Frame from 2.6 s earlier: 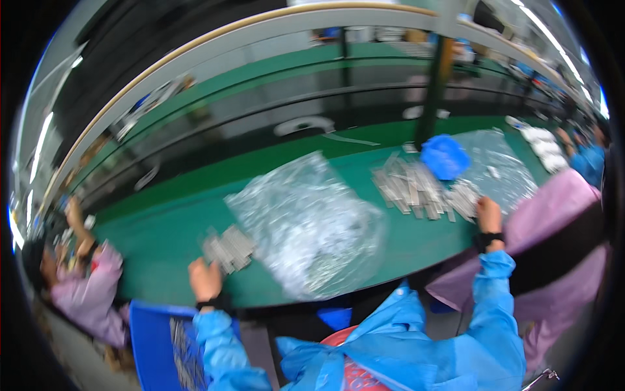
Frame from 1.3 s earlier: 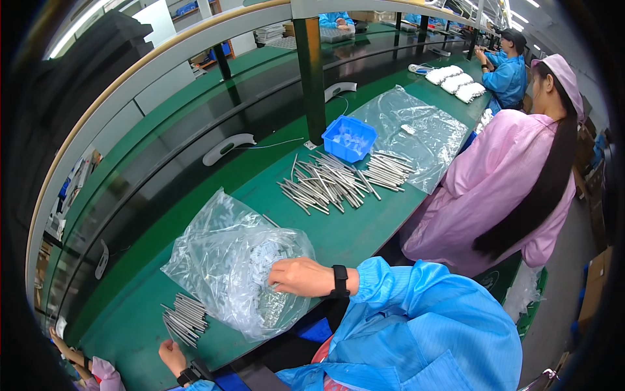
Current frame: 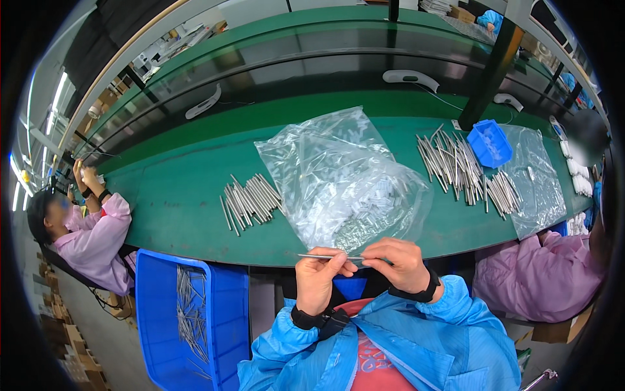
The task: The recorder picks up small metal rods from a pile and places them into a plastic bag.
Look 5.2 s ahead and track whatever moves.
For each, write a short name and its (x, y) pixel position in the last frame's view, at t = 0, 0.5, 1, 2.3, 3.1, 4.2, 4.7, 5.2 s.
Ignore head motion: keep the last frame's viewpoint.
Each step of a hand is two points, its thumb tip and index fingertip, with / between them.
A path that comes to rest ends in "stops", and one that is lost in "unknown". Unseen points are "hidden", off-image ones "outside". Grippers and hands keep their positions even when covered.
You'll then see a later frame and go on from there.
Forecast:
thin metal rod: (330, 257) (331, 261) (306, 257) (346, 256) (353, 262) (358, 276) (497, 201) hidden
left hand: (340, 256)/(342, 253) (343, 258)/(345, 257) (319, 255)/(326, 250) (343, 260)/(348, 257) (350, 268)/(350, 261) (354, 281)/(356, 275) (266, 239)/(260, 226) (233, 211)/(230, 211)
right hand: (367, 263)/(367, 256) (364, 265)/(363, 256) (376, 221)/(378, 217) (378, 235)/(376, 228) (377, 260)/(373, 253) (367, 282)/(364, 274) (500, 205)/(501, 201) (508, 192)/(510, 187)

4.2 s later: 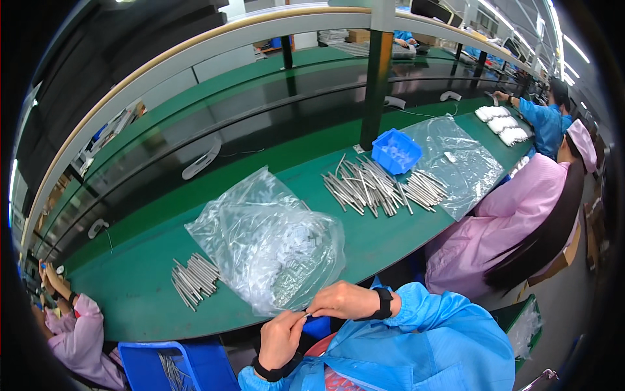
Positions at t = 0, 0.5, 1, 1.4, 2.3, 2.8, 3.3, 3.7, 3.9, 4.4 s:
thin metal rod: (306, 315) (421, 200) hidden hidden hidden hidden hidden hidden hidden hidden
thin metal rod: hidden hidden hidden hidden (229, 299) (253, 303) (265, 281) (275, 287) (275, 289) (273, 294)
left hand: (304, 320)/(305, 315) (216, 305)/(208, 296) (187, 289)/(185, 290) (189, 280)/(187, 279) (239, 302)/(235, 298) (263, 304)/(260, 296) (274, 283)/(274, 275) (279, 287)/(280, 280) (278, 289)/(280, 283) (274, 293)/(279, 291)
right hand: (315, 318)/(311, 312) (424, 202)/(425, 198) (437, 184)/(437, 179) (324, 253)/(315, 248) (318, 251)/(314, 250) (319, 259)/(313, 258) (316, 268)/(308, 262) (313, 281)/(310, 275) (311, 284)/(308, 279) (308, 288)/(304, 283)

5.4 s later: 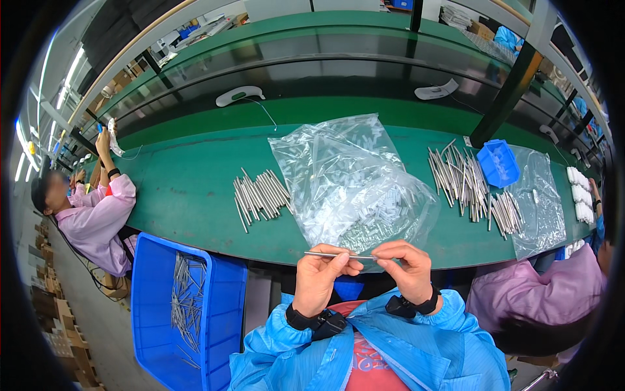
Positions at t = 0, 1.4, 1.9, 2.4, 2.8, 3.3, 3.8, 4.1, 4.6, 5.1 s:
thin metal rod: (340, 255) (320, 255) (342, 258) (357, 267) (358, 271) (359, 272) (356, 278) (519, 221) hidden hidden
left hand: (342, 255)/(348, 252) (324, 251)/(330, 252) (339, 264)/(349, 262) (356, 276)/(360, 267) (355, 277)/(359, 268) (354, 279)/(357, 271) (347, 281)/(351, 271) (258, 225)/(259, 217) (242, 207)/(237, 209) (240, 217)/(232, 209)
right hand: (379, 262)/(377, 255) (382, 237)/(380, 230) (376, 238)/(376, 233) (379, 265)/(377, 257) (377, 270)/(373, 261) (374, 275)/(370, 264) (374, 281)/(374, 273) (519, 222)/(520, 220) (521, 220)/(522, 215) (375, 241)/(373, 235)

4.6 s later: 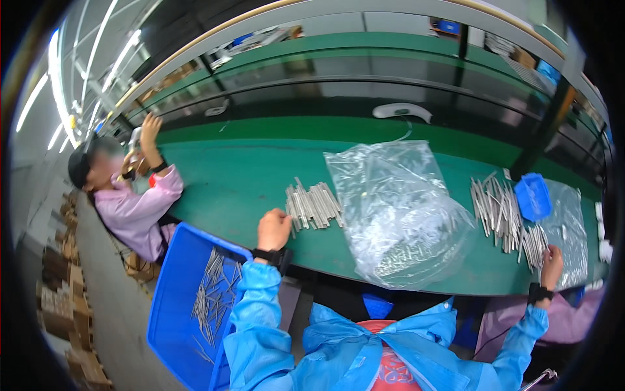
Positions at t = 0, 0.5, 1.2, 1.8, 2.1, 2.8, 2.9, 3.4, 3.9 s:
thin metal rod: hidden hidden (318, 265) (357, 269) (367, 268) (371, 273) stops
left hand: (289, 216)/(284, 218) (286, 225)/(278, 217) (320, 267)/(322, 263) (355, 271)/(361, 265) (365, 270)/(372, 264) (368, 273)/(373, 272) stops
right hand: (549, 252)/(550, 247) (414, 261)/(412, 255) (380, 266)/(382, 262) (399, 268)/(398, 260) (404, 276)/(402, 268) (401, 283)/(400, 273) (400, 284)/(400, 275) stops

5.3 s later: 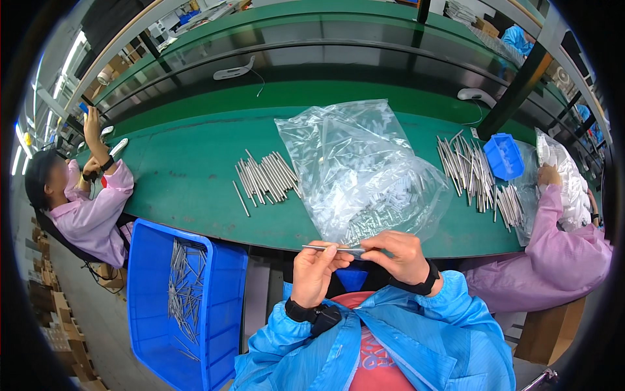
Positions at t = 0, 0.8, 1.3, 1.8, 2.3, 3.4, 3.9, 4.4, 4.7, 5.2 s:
thin metal rod: (333, 248) (308, 248) (344, 256) (362, 258) (364, 262) (367, 262) (366, 268) (516, 200) hidden hidden
left hand: (331, 248)/(338, 244) (307, 244)/(321, 240) (342, 262)/(349, 252) (361, 265)/(362, 254) (360, 267)/(362, 257) (362, 267)/(365, 258) (363, 272)/(365, 264) (248, 213)/(245, 204) (235, 204)/(228, 199) (243, 190)/(234, 184)
right hand: (366, 255)/(365, 246) (362, 220)/(361, 217) (379, 239)/(378, 230) (386, 253)/(383, 245) (382, 261)/(378, 252) (380, 265)/(378, 257) (378, 273)/(377, 264) (518, 208)/(519, 207) (499, 199)/(502, 195) (448, 188)/(448, 182)

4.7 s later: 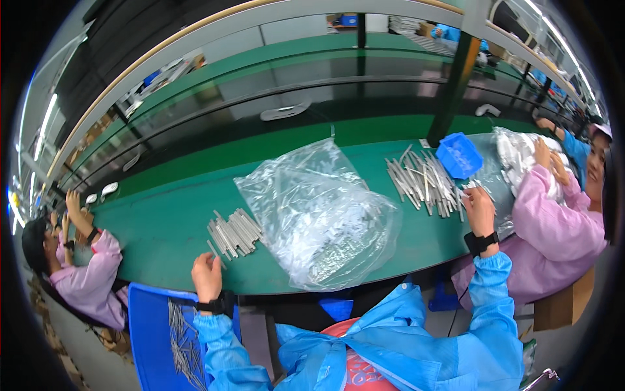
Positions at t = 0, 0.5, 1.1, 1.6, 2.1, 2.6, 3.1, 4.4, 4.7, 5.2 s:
thin metal rod: (216, 254) (216, 254) (216, 254) (287, 284) (312, 271) (319, 274) (317, 276) (309, 279) (306, 279) (299, 277)
left hand: (216, 258)/(209, 255) (221, 244)/(213, 240) (223, 260)/(218, 259) (297, 288)/(294, 281) (316, 273)/(310, 268) (321, 276)/(313, 272) (317, 275)/(312, 277) (313, 276)/(310, 278) (311, 276)/(306, 280) (304, 275)/(302, 276)
right hand: (465, 199)/(467, 195) (410, 205)/(408, 199) (366, 235)/(365, 233) (368, 234)/(368, 229) (358, 265)/(356, 257) (357, 273)/(354, 266) (353, 276)/(349, 267) (342, 280)/(340, 272) (343, 278)/(341, 271) (347, 255)/(348, 246)

